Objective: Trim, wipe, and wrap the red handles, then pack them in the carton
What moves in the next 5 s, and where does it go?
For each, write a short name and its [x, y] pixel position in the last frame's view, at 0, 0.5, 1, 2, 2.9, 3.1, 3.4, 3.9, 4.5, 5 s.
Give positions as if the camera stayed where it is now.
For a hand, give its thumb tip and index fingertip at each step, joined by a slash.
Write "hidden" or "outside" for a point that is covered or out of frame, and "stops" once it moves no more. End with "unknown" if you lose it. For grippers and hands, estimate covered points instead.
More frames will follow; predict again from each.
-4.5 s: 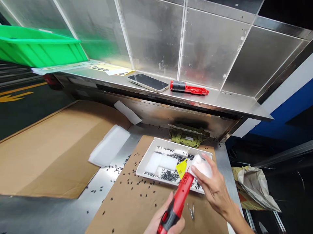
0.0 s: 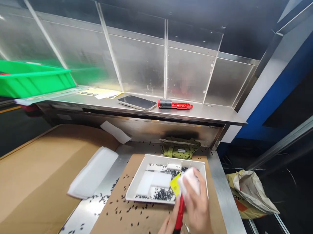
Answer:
red and black plastic handle: hidden hidden outside [203, 227] [207, 225] [205, 228] [205, 227] [203, 228] [203, 229] [205, 226]
white wiping pad: [189, 183] [196, 195] [220, 227] [220, 218] [222, 210] [218, 227] [217, 214] [211, 222] [204, 231] [216, 213]
right hand: [188, 199]/[182, 183] [197, 205]/[189, 194] outside/[213, 217] [223, 233]/[214, 217] [223, 226]/[215, 210] [222, 226]/[215, 211] [216, 226]/[210, 213] unknown

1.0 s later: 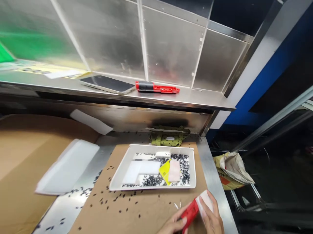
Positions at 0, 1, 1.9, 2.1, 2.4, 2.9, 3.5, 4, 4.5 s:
red and black plastic handle: [187, 217] [190, 203] [193, 201] [192, 204] [191, 203] [190, 204] [190, 205] [191, 203] [197, 205]
white wiping pad: [204, 202] [205, 194] [207, 188] [203, 201] [202, 192] [197, 198] [190, 207] [201, 191] [203, 204]
left hand: [187, 214]/[192, 203] [191, 199]/[192, 198] [191, 196]/[194, 203] [190, 197]/[191, 206] [188, 198]/[190, 208] [186, 200]/[190, 208] [186, 208]/[186, 210] [190, 202]/[190, 213] [203, 227]/[198, 199]
right hand: [205, 208]/[199, 195] [207, 206]/[200, 194] [207, 200]/[201, 188] [206, 200]/[201, 189] [202, 202]/[196, 192] unknown

